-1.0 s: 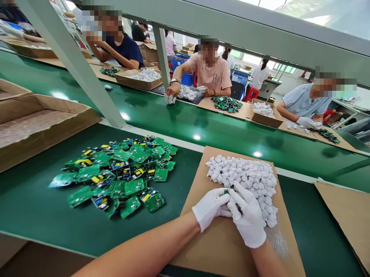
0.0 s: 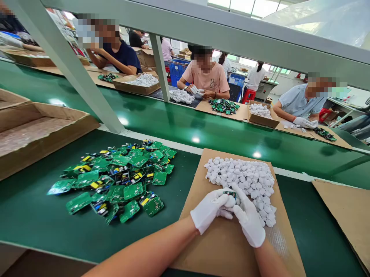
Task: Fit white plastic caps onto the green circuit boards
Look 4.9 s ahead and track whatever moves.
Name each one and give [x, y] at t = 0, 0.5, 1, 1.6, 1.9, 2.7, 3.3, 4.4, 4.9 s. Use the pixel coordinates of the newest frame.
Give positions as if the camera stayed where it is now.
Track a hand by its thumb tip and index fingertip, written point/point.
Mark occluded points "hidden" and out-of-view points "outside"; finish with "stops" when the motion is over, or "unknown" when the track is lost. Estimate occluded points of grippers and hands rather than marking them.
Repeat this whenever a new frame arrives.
green circuit board: [230, 193] [233, 198] [233, 200] [234, 200] [233, 198] [234, 196] [230, 188] hidden [196, 143]
white plastic cap: [230, 201] hidden hidden hidden [234, 201] [231, 196] [229, 193] hidden [196, 140]
left hand: [231, 195]/[236, 202] [238, 203]/[242, 204] [233, 200]/[237, 201] [233, 202]/[238, 201] [237, 199]/[238, 203] [236, 199]/[242, 203] [232, 190]/[233, 195] [212, 142]/[208, 138] [182, 161]/[181, 154]
right hand: [230, 200]/[230, 184] [233, 198]/[228, 188] [236, 197]/[230, 186] [236, 199]/[230, 187] [238, 196]/[228, 188] unknown

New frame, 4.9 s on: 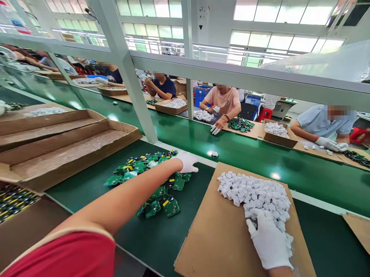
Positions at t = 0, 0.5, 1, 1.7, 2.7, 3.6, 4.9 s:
green circuit board: hidden hidden [235, 205] [228, 197] [226, 192] [226, 194] [237, 208]
left hand: [198, 171]/[198, 165] [199, 180]/[199, 175] [235, 189]/[241, 200] [229, 186]/[236, 192] [225, 182]/[234, 189] [228, 185]/[234, 189] [240, 218]/[245, 201]
right hand: [253, 219]/[253, 212] [254, 220]/[251, 211] [252, 224]/[248, 223] [240, 225]/[235, 221] [223, 258]/[221, 220] [240, 232]/[235, 209] [249, 217]/[249, 212]

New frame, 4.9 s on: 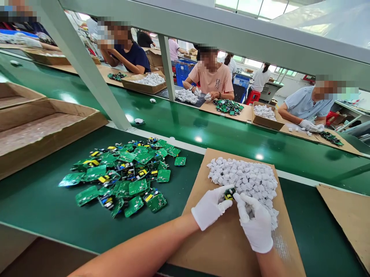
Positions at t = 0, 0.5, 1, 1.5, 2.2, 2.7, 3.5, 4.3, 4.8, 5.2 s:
green circuit board: [229, 194] [230, 196] [230, 197] [234, 198] [236, 198] [235, 200] [237, 205] [238, 199] [234, 200] [239, 202]
left hand: [232, 203]/[236, 186] [236, 203]/[241, 197] [239, 201]/[240, 205] [237, 198]/[240, 206] [237, 198]/[239, 203] [239, 203]/[243, 202] [235, 205]/[242, 201] [239, 203]/[245, 202] [239, 202]/[240, 207] [237, 199]/[241, 206]
right hand: [241, 202]/[241, 197] [237, 203]/[234, 195] [234, 205]/[230, 197] [231, 204]/[234, 186] [233, 206]/[229, 198] [235, 202]/[237, 183] [237, 201]/[235, 186] [236, 199]/[233, 186] [234, 200]/[229, 190] [231, 203]/[231, 187]

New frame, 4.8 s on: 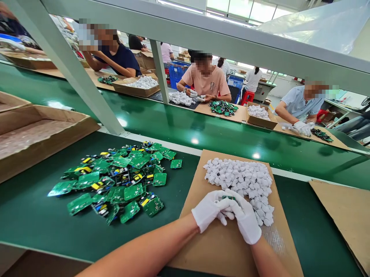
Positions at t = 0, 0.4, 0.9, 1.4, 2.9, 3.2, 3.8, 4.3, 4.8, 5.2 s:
green circuit board: [229, 199] [233, 199] [230, 196] [232, 194] hidden [191, 143] stops
white plastic cap: hidden hidden [229, 201] hidden hidden [191, 141] stops
green circuit board: [176, 164] [176, 164] [176, 164] [176, 164] [176, 164] [192, 173] [246, 204] [243, 214] [242, 212] [230, 195]
left hand: [235, 201]/[237, 205] [233, 198]/[238, 204] [236, 204]/[237, 204] [235, 198]/[238, 203] [200, 139]/[198, 136] [185, 163]/[188, 156] [239, 202]/[243, 193] [236, 214]/[238, 203] [235, 215]/[243, 202] [227, 206]/[233, 194]
right hand: [231, 199]/[225, 189] [228, 202]/[228, 187] [231, 200]/[227, 187] [231, 200]/[227, 187] [233, 203]/[231, 189] [230, 205]/[226, 191] [249, 215]/[241, 206] [259, 215]/[261, 214] [281, 214]/[280, 211] [239, 222]/[231, 211]

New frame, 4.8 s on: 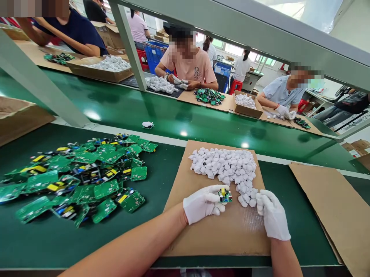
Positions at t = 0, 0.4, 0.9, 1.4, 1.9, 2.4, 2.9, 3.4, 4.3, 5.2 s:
green circuit board: [225, 196] [211, 181] [204, 175] [201, 172] [203, 171] [206, 174] [211, 177] [211, 181] [213, 181] [218, 184]
white plastic cap: hidden hidden hidden hidden hidden [226, 191] [221, 185] [220, 185] [220, 187] hidden
left hand: [219, 201]/[228, 187] [211, 193]/[217, 181] [208, 185]/[213, 172] [207, 183]/[211, 169] [211, 180]/[212, 169] [210, 172]/[214, 170] [219, 185]/[221, 175] [217, 189]/[220, 175] [220, 183]/[223, 182] [220, 185]/[223, 191]
right hand: [263, 194]/[262, 192] [224, 206]/[217, 197] [208, 227]/[210, 192] [201, 249]/[198, 206] [218, 209]/[216, 187] [229, 190]/[229, 185] [225, 190]/[224, 184] [225, 190]/[223, 185] [223, 189]/[222, 182] [219, 190]/[220, 176]

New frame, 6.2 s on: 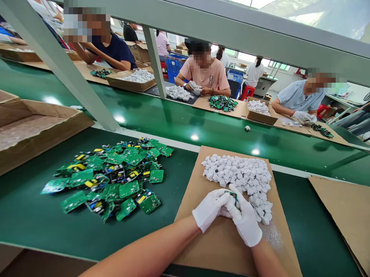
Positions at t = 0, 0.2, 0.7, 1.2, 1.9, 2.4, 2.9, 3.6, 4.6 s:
green circuit board: [232, 198] [234, 197] [234, 195] [235, 195] [233, 198] [234, 196] [235, 193] [197, 138] [178, 143]
white plastic cap: hidden hidden hidden [236, 200] [235, 202] [235, 203] [235, 199] [197, 135] [178, 140]
left hand: [235, 196]/[237, 203] [237, 198]/[238, 204] [240, 203]/[239, 202] [237, 198]/[240, 202] [241, 204]/[241, 205] [239, 199]/[240, 204] [239, 197]/[239, 190] [196, 135]/[194, 130] [217, 174]/[227, 177]
right hand: [230, 202]/[232, 184] [232, 202]/[232, 185] [235, 197]/[231, 185] [230, 202]/[232, 186] [238, 197]/[232, 188] [238, 197]/[231, 187] [248, 197]/[243, 182] [227, 206]/[222, 194] [238, 202]/[233, 192]

